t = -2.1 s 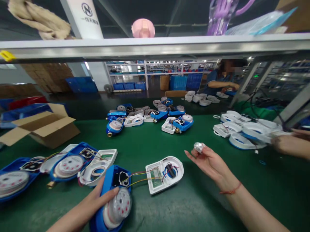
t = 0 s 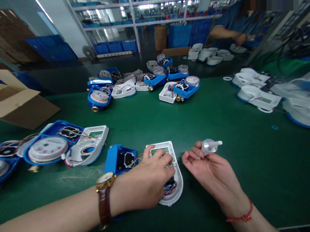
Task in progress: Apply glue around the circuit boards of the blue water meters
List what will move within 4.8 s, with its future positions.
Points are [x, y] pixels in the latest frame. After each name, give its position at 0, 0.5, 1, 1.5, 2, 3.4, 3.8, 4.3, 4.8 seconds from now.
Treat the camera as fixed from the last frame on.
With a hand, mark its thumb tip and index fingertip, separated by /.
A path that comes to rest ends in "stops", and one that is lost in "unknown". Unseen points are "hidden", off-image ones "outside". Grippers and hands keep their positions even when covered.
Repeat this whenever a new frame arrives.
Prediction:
white glue tube: [210, 146] [194, 158] [189, 158] [184, 160] [173, 169] [170, 160] [148, 167] [145, 168] [142, 169]
blue water meter with wired white cover: [136, 171] [135, 177] [132, 179] [126, 183] [124, 182] [127, 181] [130, 180] [126, 182] [126, 181]
left hand: [161, 181]/[171, 180] [159, 163]/[155, 171] [135, 180]/[148, 173] [144, 174]/[144, 178] [141, 172]/[142, 173] [133, 175]/[134, 181] [140, 169]/[142, 168] [132, 167]/[140, 169] [130, 167]/[141, 171]
right hand: [200, 152]/[202, 147] [191, 155]/[196, 156] [189, 155]/[190, 155] [175, 159]/[176, 159] [173, 167]/[176, 167] [172, 156]/[171, 156] [155, 166]/[148, 167] [149, 167]/[146, 168] [145, 168]/[143, 171]

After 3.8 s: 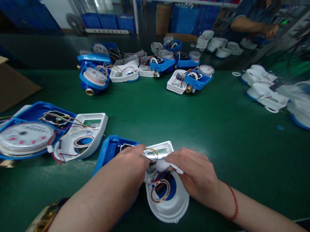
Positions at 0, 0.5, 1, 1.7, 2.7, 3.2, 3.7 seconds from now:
white glue tube: [166, 166] [159, 166] [157, 168] [161, 165] [168, 162] [171, 161] [179, 159]
left hand: [150, 165]/[150, 163] [141, 163]/[150, 166] [140, 163]/[151, 168] [140, 164]/[153, 170] [137, 172]/[152, 170] [135, 173]/[151, 170] [137, 168]/[153, 170]
right hand: [174, 164]/[165, 165] [165, 165]/[160, 165] [162, 167]/[158, 169] [167, 166]/[162, 168] [172, 164]/[167, 163] [173, 160]/[170, 161] [184, 157]/[179, 159]

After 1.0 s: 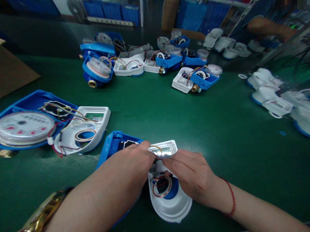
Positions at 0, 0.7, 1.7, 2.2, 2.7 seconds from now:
white glue tube: [162, 167] [166, 164] [174, 162] [176, 161] [184, 160]
left hand: [144, 161]/[154, 166] [144, 162]/[156, 169] [141, 170]/[155, 168] [138, 170]/[154, 168] [141, 166]/[156, 168]
right hand: [168, 166]/[163, 168] [173, 166]/[168, 167] [177, 164]/[172, 163] [178, 160]/[176, 161] [190, 157]/[184, 159]

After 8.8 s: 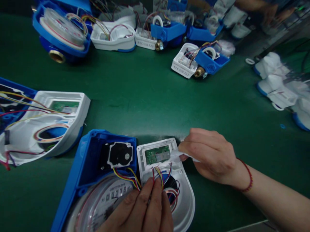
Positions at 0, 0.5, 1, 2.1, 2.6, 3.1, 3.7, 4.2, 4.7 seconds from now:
white glue tube: [182, 155] [220, 144] [209, 185] [197, 121] [229, 130] [226, 133] [222, 137] outside [309, 129]
blue water meter with wired white cover: hidden [123, 198] [121, 159] [3, 99] outside outside outside stops
blue water meter with wired white cover: [207, 59] [207, 59] [207, 59] [207, 59] [207, 59] [207, 59] [207, 59] [211, 58] [205, 67]
right hand: [189, 150]/[180, 158] [222, 134]/[218, 144] [201, 173]/[196, 169] [199, 116]/[202, 115] [227, 135]/[226, 123] unknown

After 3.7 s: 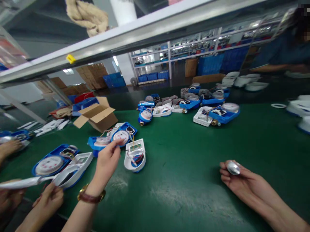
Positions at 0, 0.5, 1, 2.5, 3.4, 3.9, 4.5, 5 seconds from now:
white glue tube: [233, 168] [296, 160] [301, 161] [230, 192] [228, 183] [217, 184] [186, 174] [185, 174]
blue water meter with wired white cover: [221, 114] [220, 113] [217, 118] [158, 199] [167, 190] [165, 201] stops
left hand: [123, 145]/[123, 141] [223, 121]/[220, 114] [230, 124]/[230, 116] [153, 194]/[154, 186] [182, 195]/[191, 197] [180, 177]/[178, 179] [177, 180]/[179, 183] [173, 177]/[181, 178]
right hand: [229, 165]/[228, 162] [299, 155]/[286, 155] [306, 156]/[293, 155] [229, 189]/[230, 190] [227, 179]/[231, 183] [221, 177]/[219, 188] [191, 174]/[189, 183] [186, 176]/[181, 177]

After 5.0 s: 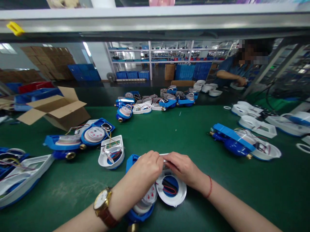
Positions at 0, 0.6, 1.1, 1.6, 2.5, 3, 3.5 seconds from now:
left hand: [153, 166]/[160, 166] [164, 166]/[160, 169] [164, 164]/[157, 168] [159, 162]/[159, 167] [162, 163]/[158, 165] [160, 164]/[163, 164] [163, 162]/[161, 162]
right hand: [165, 163]/[161, 165] [166, 166]/[164, 169] [164, 161]/[163, 165] [167, 160]/[163, 164] [168, 161]/[163, 165] [167, 166]/[168, 170] [165, 164]/[162, 163]

